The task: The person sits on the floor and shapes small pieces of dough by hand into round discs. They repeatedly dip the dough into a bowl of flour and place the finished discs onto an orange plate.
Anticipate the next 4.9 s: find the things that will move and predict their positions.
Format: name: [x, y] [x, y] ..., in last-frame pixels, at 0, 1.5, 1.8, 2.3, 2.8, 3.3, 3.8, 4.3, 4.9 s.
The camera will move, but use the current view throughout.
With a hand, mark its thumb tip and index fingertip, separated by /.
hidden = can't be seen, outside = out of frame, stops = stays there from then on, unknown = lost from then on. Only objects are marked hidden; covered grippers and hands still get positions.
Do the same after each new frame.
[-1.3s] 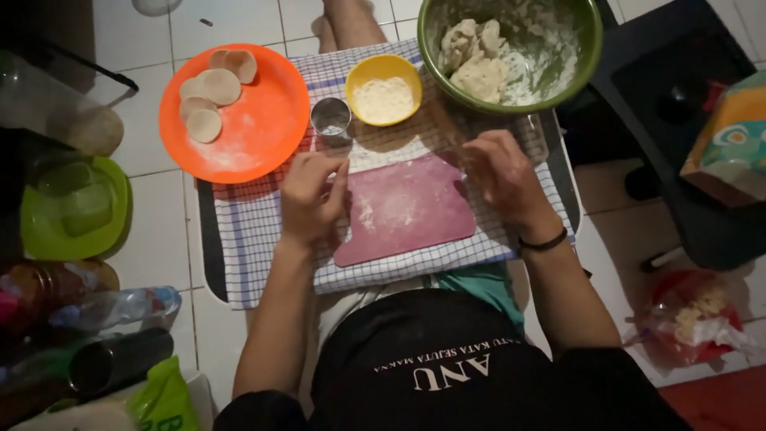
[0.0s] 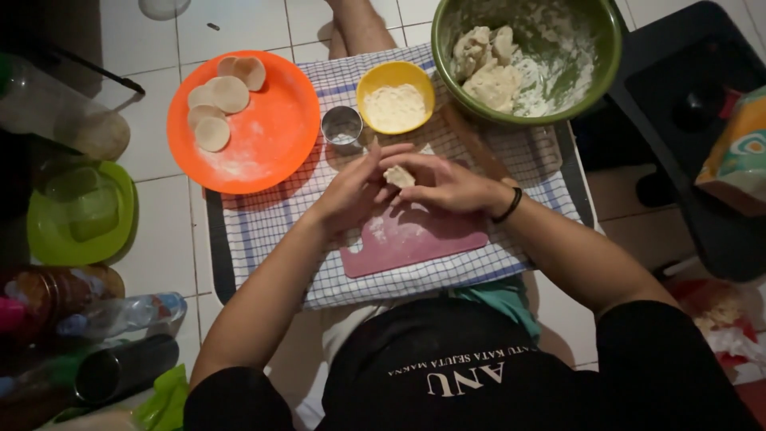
right hand: [401, 193]/[375, 165] [396, 165]/[385, 183] [393, 181]/[372, 172] [396, 180]/[377, 178] [394, 180]/[382, 176] [397, 177]/[376, 168] [396, 172]/[385, 185] [400, 195]/[376, 175] [396, 181]/[385, 182]

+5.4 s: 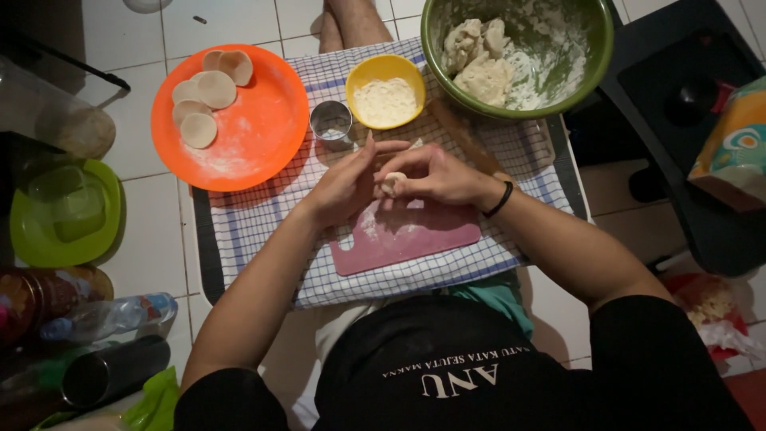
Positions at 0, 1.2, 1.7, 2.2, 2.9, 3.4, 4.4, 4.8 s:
right hand: [389, 190]/[373, 179] [381, 172]/[373, 183] [386, 194]/[368, 165] [382, 207]/[372, 180] [382, 196]/[368, 180] [383, 184]/[364, 163] [382, 185]/[369, 177] [386, 193]/[370, 175]

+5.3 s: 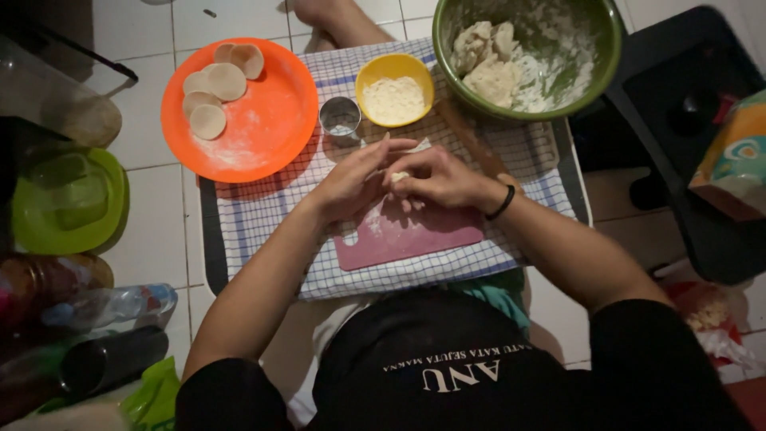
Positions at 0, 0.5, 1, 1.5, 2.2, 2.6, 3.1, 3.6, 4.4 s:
right hand: [393, 186]/[382, 184] [390, 179]/[379, 180] [389, 186]/[373, 180] [393, 163]/[382, 175] [389, 184]/[372, 177] [394, 182]/[377, 176] [393, 177]/[382, 181] [399, 160]/[371, 159] [394, 186]/[388, 193]

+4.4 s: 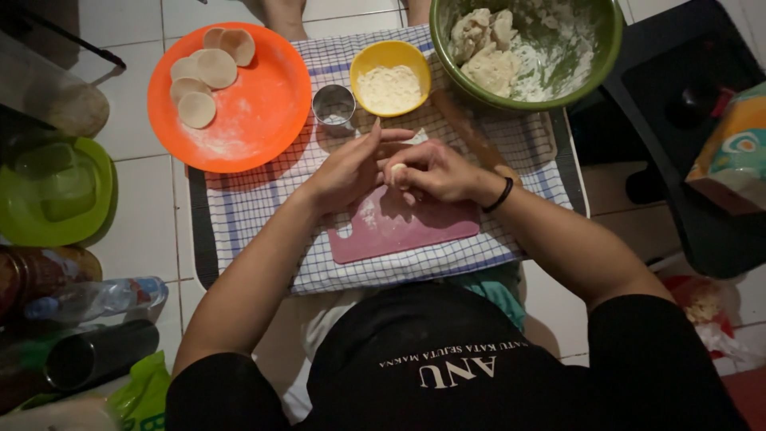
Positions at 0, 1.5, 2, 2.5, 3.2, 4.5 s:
small piece of pale dough: [399, 172] [387, 172] [390, 170] [383, 169] [392, 184] [391, 167]
right hand: [389, 176]/[383, 184] [384, 162]/[367, 164] [387, 170]/[369, 163] [387, 181]/[362, 164] [389, 197]/[378, 184] [385, 171]/[378, 171]

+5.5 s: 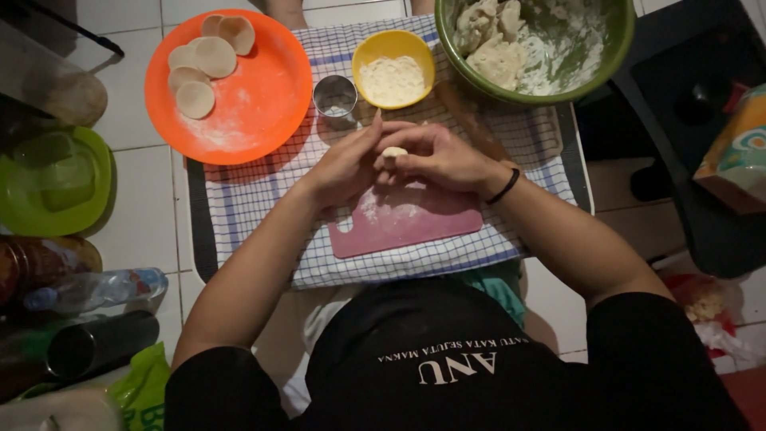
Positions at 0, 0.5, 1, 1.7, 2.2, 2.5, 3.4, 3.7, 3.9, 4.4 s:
left hand: [378, 119]/[410, 125] [381, 117]/[418, 125] [377, 117]/[415, 122] [375, 109]/[405, 148] [375, 116]/[416, 126] stops
right hand: [389, 159]/[372, 150] [384, 151]/[378, 163] [392, 145]/[367, 133] [389, 164]/[377, 152] [394, 158]/[372, 143] [393, 161]/[372, 145] [391, 163]/[368, 142] [393, 165]/[369, 142] [391, 162]/[368, 140] [391, 159]/[372, 146]

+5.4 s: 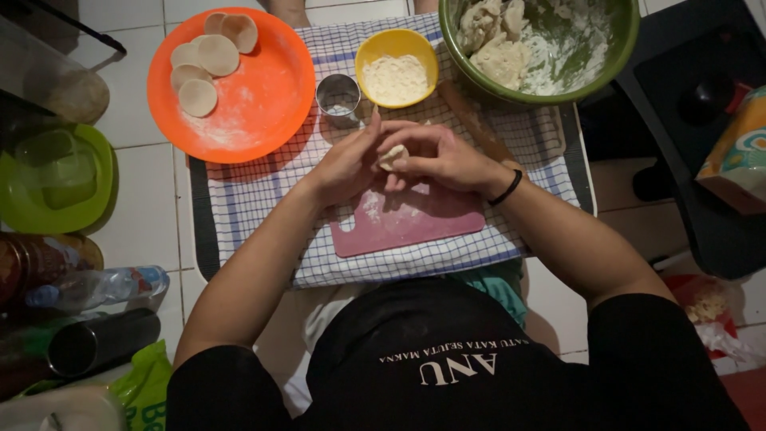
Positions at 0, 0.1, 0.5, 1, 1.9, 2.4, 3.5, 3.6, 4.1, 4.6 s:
small piece of pale dough: [393, 157] [390, 157] [393, 156] [394, 161] [392, 176] [387, 163] [397, 164] [394, 163] [395, 166] [395, 170]
right hand: [394, 163]/[377, 152] [393, 156]/[377, 149] [391, 154]/[372, 143] [390, 164]/[375, 158] [389, 182]/[380, 170] [392, 153]/[371, 150] [392, 162]/[381, 161] [389, 160]/[379, 159] [393, 147]/[387, 162] [388, 174]/[374, 166]

